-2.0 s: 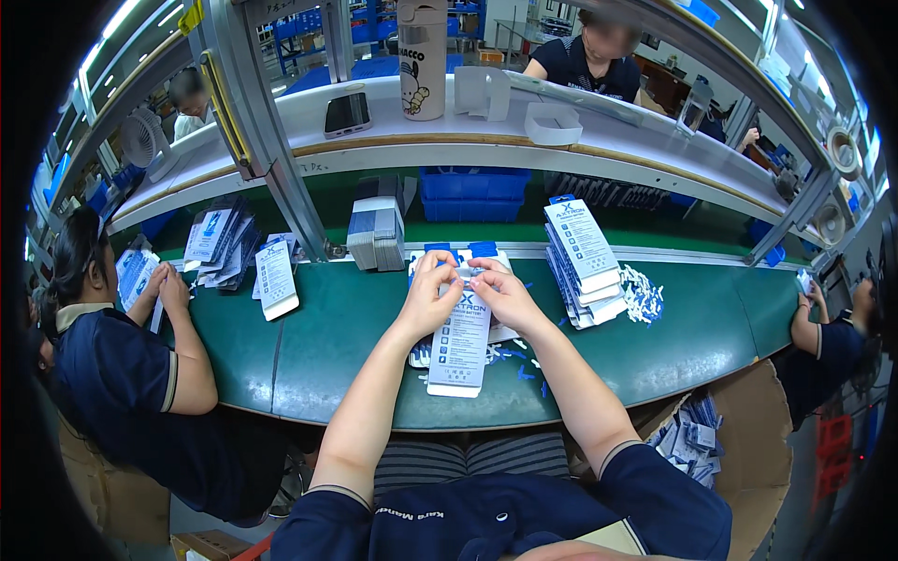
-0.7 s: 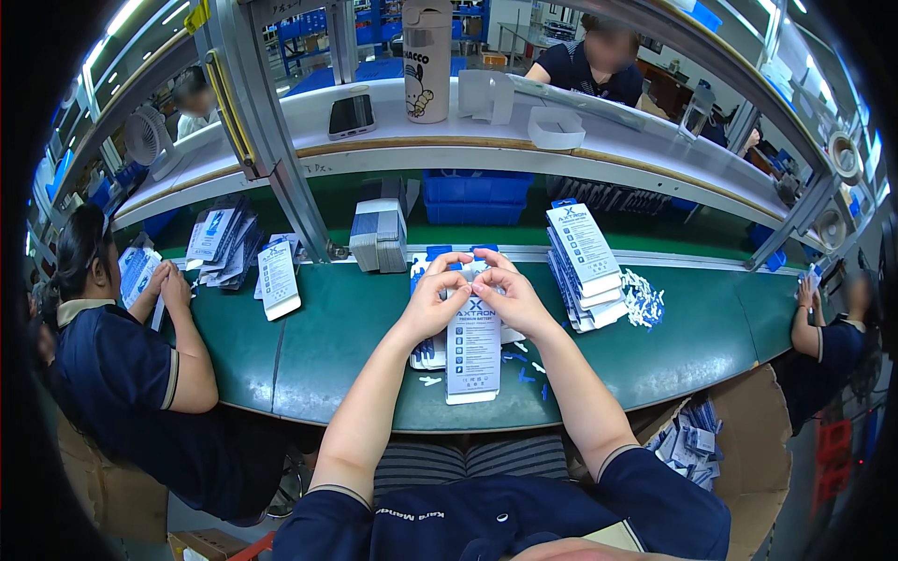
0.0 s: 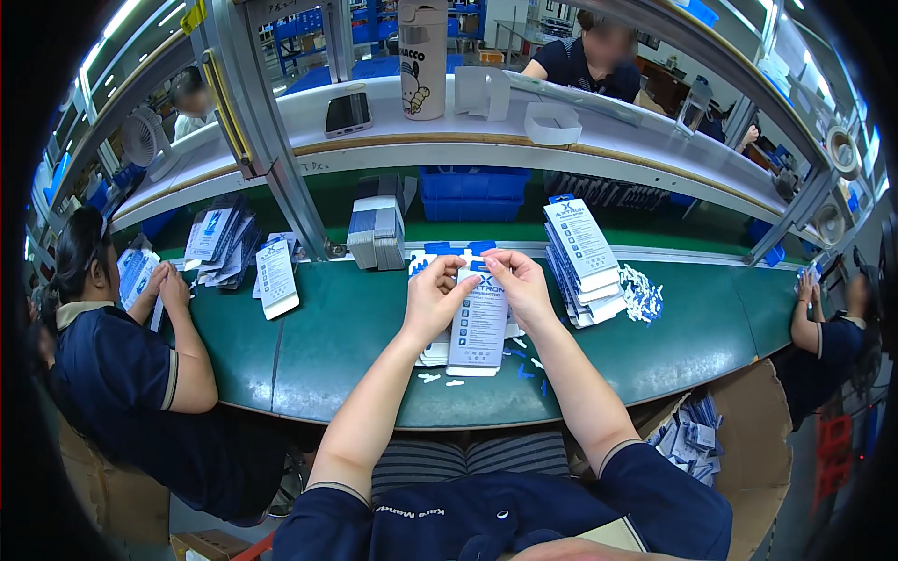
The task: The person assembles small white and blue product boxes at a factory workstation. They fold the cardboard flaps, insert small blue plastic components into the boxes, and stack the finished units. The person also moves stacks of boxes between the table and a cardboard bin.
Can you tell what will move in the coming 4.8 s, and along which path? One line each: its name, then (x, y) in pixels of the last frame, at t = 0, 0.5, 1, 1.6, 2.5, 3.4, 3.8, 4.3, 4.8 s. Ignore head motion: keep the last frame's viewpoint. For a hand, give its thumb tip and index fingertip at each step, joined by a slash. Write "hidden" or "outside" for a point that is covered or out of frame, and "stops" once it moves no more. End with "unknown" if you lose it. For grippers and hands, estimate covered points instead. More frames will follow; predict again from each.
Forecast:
white and blue product box: (480, 317) (463, 302) (471, 318) (470, 323) (485, 323) (588, 213) (580, 235) stops
left hand: (472, 281)/(463, 267) (439, 255)/(439, 262) (448, 262)/(450, 263) (444, 268)/(444, 270) (477, 280)/(472, 277) (440, 275)/(422, 269) (452, 284)/(416, 258) (450, 286)/(415, 255) (442, 280)/(416, 249)
right hand: (488, 263)/(484, 260) (473, 275)/(477, 251) (494, 259)/(483, 262) (491, 265)/(484, 265) (491, 254)/(495, 269) (573, 250)/(593, 216) (571, 270)/(596, 240) (568, 274)/(595, 241) (493, 277)/(502, 263)

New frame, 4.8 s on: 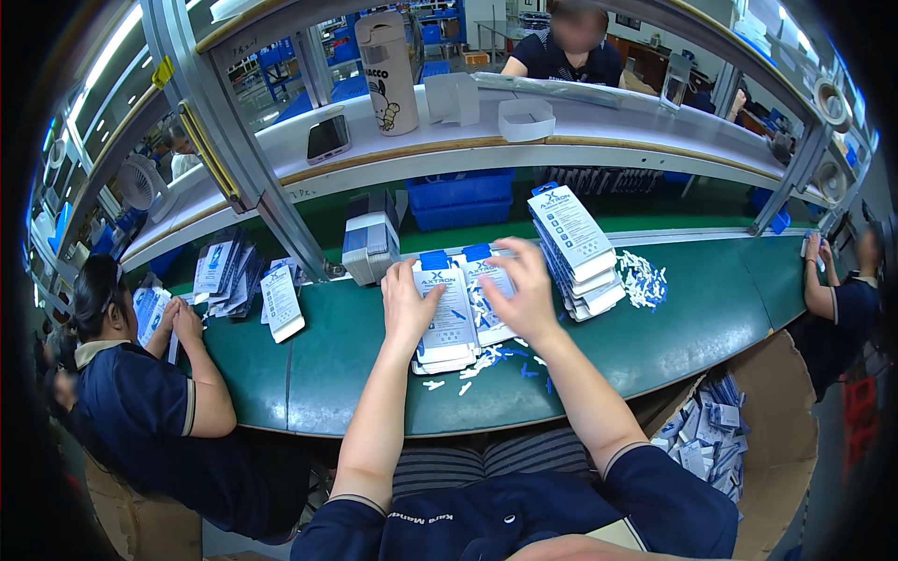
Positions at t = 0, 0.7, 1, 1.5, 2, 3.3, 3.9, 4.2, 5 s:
white and blue product box: (445, 307) (439, 281) (451, 280) (478, 243) (461, 268) (460, 271) (457, 277) stops
left hand: (439, 288)/(411, 260) (414, 259)/(402, 244) (430, 263)/(428, 246) (416, 259)/(438, 257) (406, 264)/(421, 258) (414, 277)/(415, 281) (419, 282)/(424, 275) stops
right hand: (485, 280)/(492, 265) (462, 284)/(439, 286) (457, 307)/(447, 275) (484, 287)/(504, 237) (488, 292)/(485, 264) (493, 288)/(484, 269) (490, 289)/(481, 273) (489, 290)/(480, 277) (490, 292)/(484, 280)

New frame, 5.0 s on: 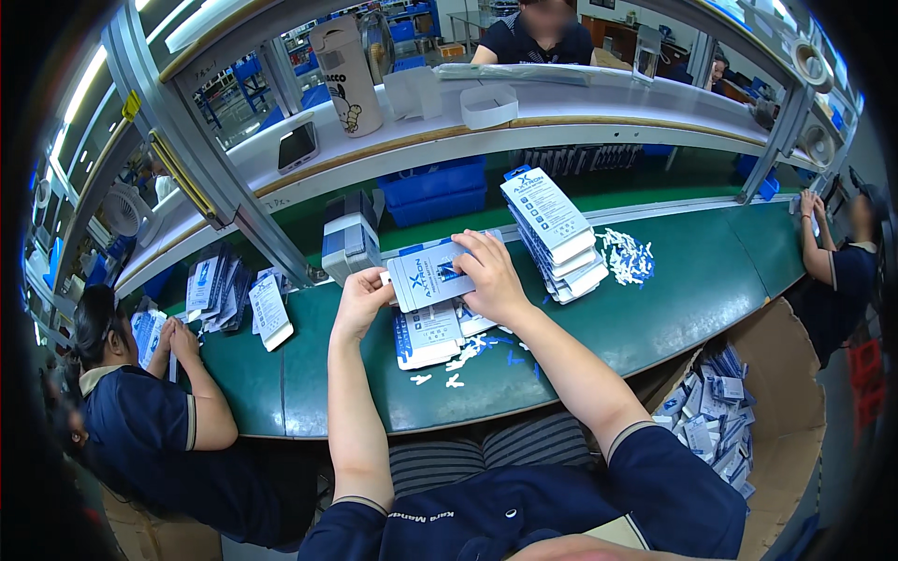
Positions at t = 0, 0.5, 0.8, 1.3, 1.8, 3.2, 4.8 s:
white and blue product box: (432, 273) (433, 276) (434, 274) (433, 276) (432, 279) (431, 263) (438, 244)
left hand: (399, 283)/(403, 277) (400, 286)/(406, 278) (401, 286)/(407, 278) (404, 285)/(409, 278) (402, 288)/(408, 280) (388, 270)/(393, 268) (426, 272)/(422, 247)
right hand: (471, 282)/(462, 271) (471, 285)/(461, 271) (471, 285)/(464, 269) (471, 285)/(462, 271) (470, 283)/(459, 272) (468, 284)/(464, 238) (455, 269)/(439, 255)

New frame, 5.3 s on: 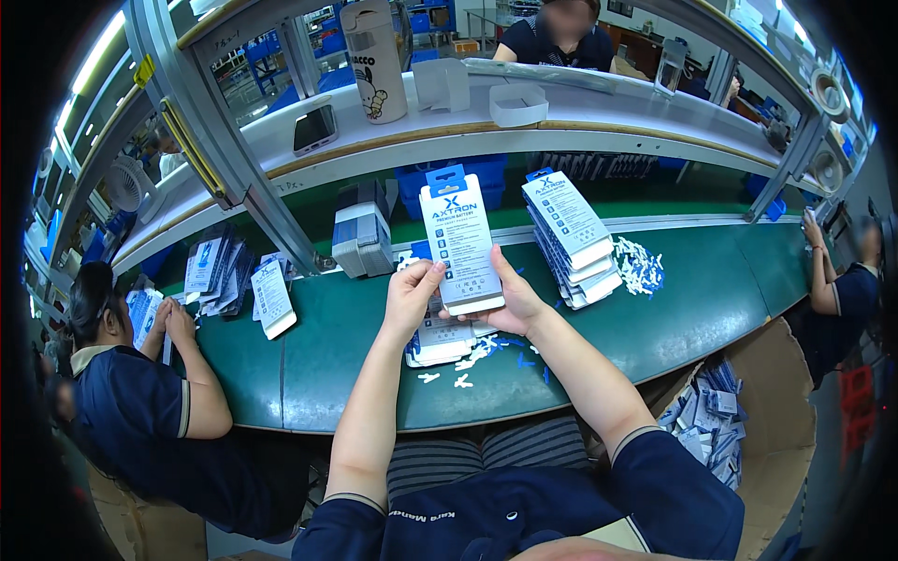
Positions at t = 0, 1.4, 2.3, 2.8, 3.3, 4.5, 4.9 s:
white and blue product box: (462, 241) (467, 262) (458, 271) stops
left hand: (440, 264)/(445, 283) (420, 253)/(432, 250) (408, 267)/(433, 263) (408, 271)/(432, 259) (416, 266)/(434, 261) (419, 263)/(426, 242) (423, 272)/(431, 262)
right hand: (499, 244)/(447, 257) (471, 296)/(464, 236) (476, 296)/(469, 238) (474, 298)/(468, 240) (479, 292)/(473, 240) unknown

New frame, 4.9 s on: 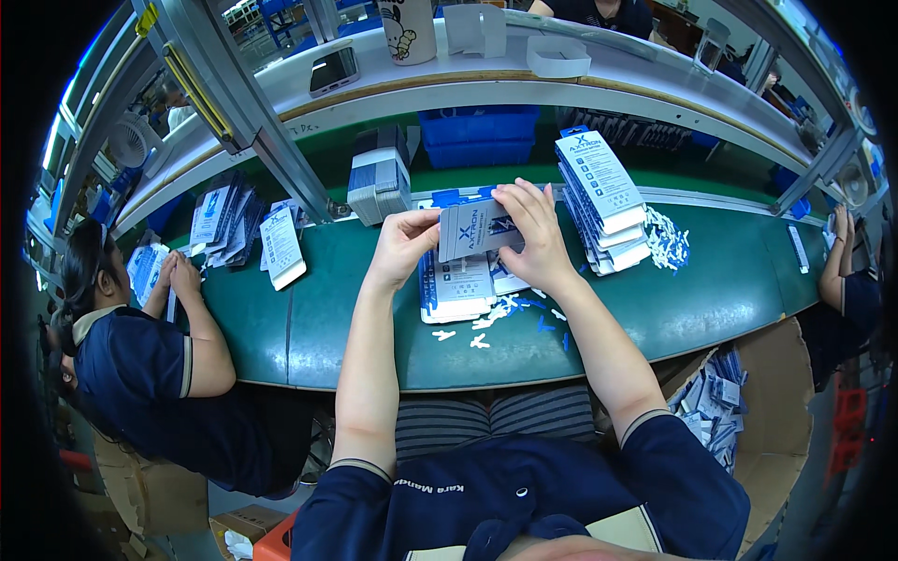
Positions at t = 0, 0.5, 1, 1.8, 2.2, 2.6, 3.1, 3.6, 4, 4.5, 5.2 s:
left hand: (444, 224)/(453, 214) (440, 218)/(447, 215) (441, 218)/(441, 230) (435, 211)/(450, 220) (436, 216)/(450, 231) (429, 215)/(445, 226) (424, 212)/(440, 222) (430, 211)/(442, 225) stops
right hand: (508, 243)/(496, 194) (509, 241)/(496, 194) (512, 239)/(500, 190) (502, 255)/(497, 191) (498, 252)/(506, 183) (491, 264)/(496, 190) (489, 275)/(485, 205) stops

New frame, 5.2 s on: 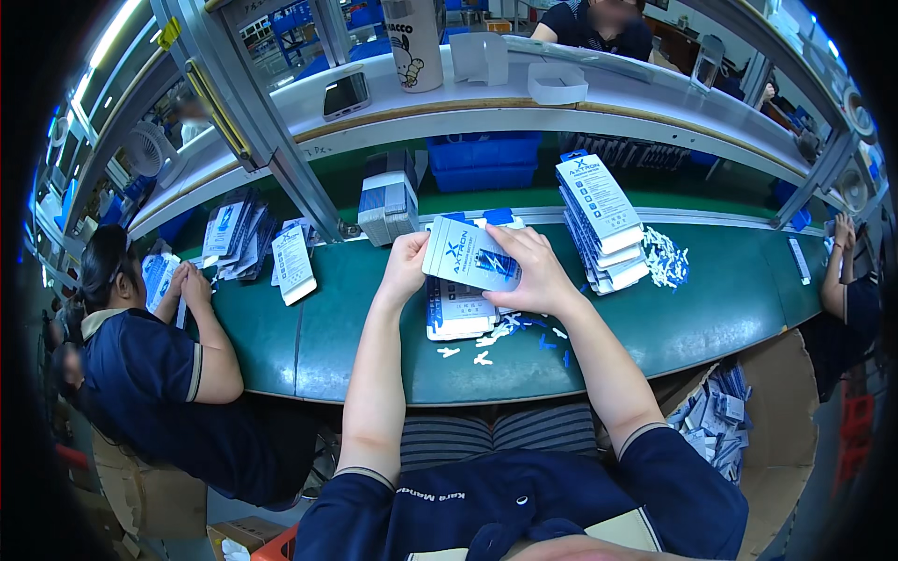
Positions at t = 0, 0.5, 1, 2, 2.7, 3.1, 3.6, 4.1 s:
white and blue product box: (473, 255) (473, 256) (476, 255) (472, 247) (469, 257) (467, 253) (481, 244) (498, 258)
left hand: (438, 235)/(448, 251) (439, 232)/(454, 238) (439, 234)/(453, 240) (425, 224)/(443, 234) (424, 232)/(441, 235) (426, 230)/(441, 232) (450, 228)/(454, 223) (472, 244)/(457, 207)
right hand: (495, 294)/(490, 226) (495, 297)/(490, 230) (497, 293)/(493, 226) (496, 287)/(493, 221) (493, 293)/(487, 229) (491, 290)/(487, 228) (505, 242)/(482, 247) (508, 245)/(519, 205)

